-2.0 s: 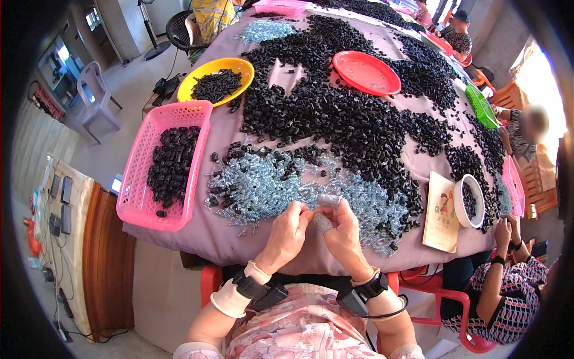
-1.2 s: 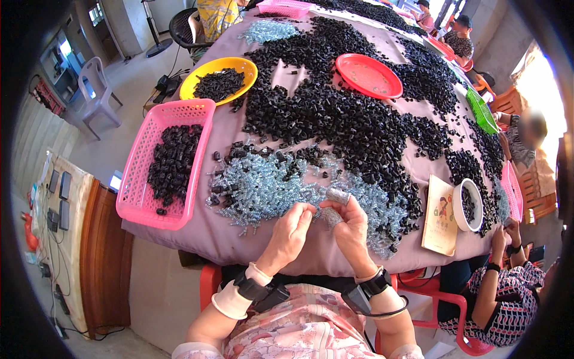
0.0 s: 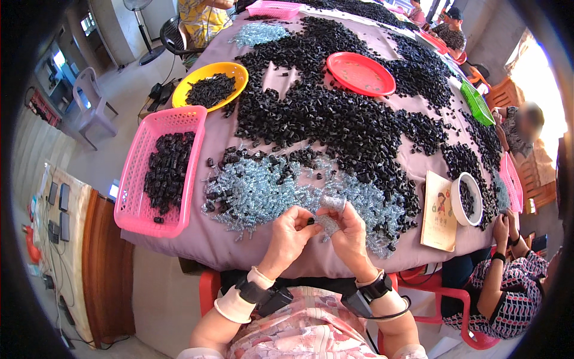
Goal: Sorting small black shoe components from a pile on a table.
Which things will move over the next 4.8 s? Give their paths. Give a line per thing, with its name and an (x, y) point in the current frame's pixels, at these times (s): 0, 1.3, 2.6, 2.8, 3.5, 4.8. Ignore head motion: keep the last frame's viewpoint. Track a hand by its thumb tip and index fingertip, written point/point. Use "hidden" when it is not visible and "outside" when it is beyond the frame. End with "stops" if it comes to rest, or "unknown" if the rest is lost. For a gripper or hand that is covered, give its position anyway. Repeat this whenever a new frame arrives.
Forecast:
small black plastic cap: (310, 221) (310, 220) (314, 220) (315, 222) (316, 228) (328, 230)
left hand: (318, 226)/(309, 218) (313, 226)/(314, 215) (309, 218)/(311, 216) (310, 218)/(312, 216) (312, 219)/(314, 217) (319, 229)/(313, 217)
right hand: (328, 223)/(325, 202) (332, 182)/(326, 175) (327, 234)/(325, 218) (327, 235)/(326, 216) (322, 237)/(321, 220) (319, 242)/(320, 223)

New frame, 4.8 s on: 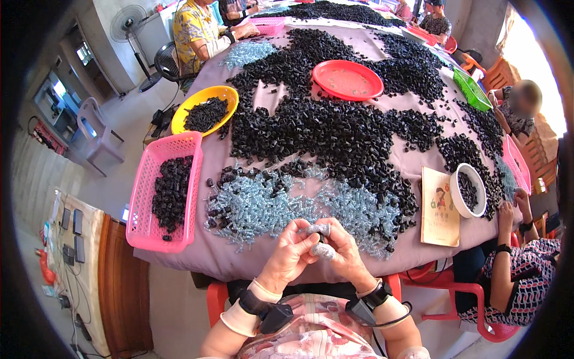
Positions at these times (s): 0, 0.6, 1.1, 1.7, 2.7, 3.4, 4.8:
small black plastic cap: hidden hidden hidden hidden hidden (279, 181) (318, 228)
left hand: (312, 236)/(307, 225) (312, 235)/(308, 229) (191, 188)/(198, 191) (310, 244)/(311, 235) (314, 231)/(312, 232) (283, 185)/(277, 176) (318, 232)/(321, 224)
right hand: (312, 248)/(314, 231) (310, 251)/(309, 231) (328, 236)/(327, 226) (329, 247)/(325, 236) (324, 238)/(324, 230) (325, 237)/(323, 228) (331, 233)/(330, 218)

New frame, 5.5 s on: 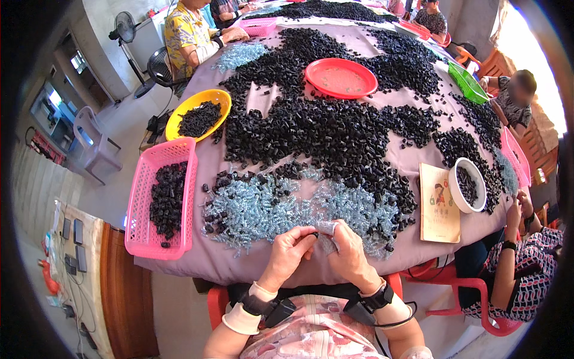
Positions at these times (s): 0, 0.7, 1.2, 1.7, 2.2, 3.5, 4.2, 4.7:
small black plastic cap: (316, 234) (304, 234) (295, 234) (298, 234) (297, 234) (299, 237) (306, 240) (305, 239)
left hand: (313, 237)/(317, 232) (297, 227)/(304, 225) (291, 235)/(297, 230) (295, 237)/(300, 231) (293, 236)/(299, 229) (294, 231)/(295, 230) (303, 233)/(306, 233) (304, 241)/(301, 230)
right hand: (331, 243)/(323, 228) (306, 254)/(296, 234) (306, 187)/(300, 178) (309, 188)/(310, 178) (326, 182)/(315, 173) (308, 244)/(305, 231) (309, 248)/(312, 229) (305, 252)/(307, 233)

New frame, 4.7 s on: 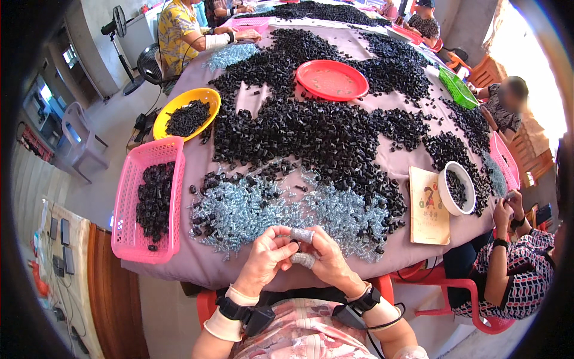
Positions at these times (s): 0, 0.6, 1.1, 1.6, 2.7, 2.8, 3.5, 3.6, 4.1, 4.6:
left hand: (294, 244)/(291, 232) (294, 246)/(289, 235) (295, 248)/(292, 238) (299, 247)/(296, 236) (275, 177)/(274, 173) (274, 177)/(273, 173) (297, 186)/(296, 182) (299, 188)/(298, 184) (303, 182)/(307, 174) (319, 188)/(314, 184)
right hand: (295, 255)/(297, 236) (292, 260)/(293, 242) (296, 257)/(295, 246) (294, 259)/(294, 242) (301, 252)/(305, 247) stops

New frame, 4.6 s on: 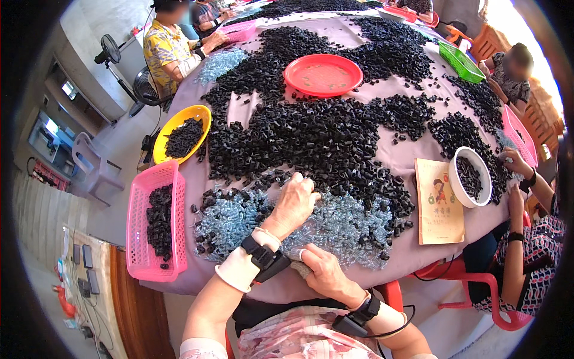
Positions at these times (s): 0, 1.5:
left hand: (317, 194)/(312, 190) (211, 158)/(208, 163)

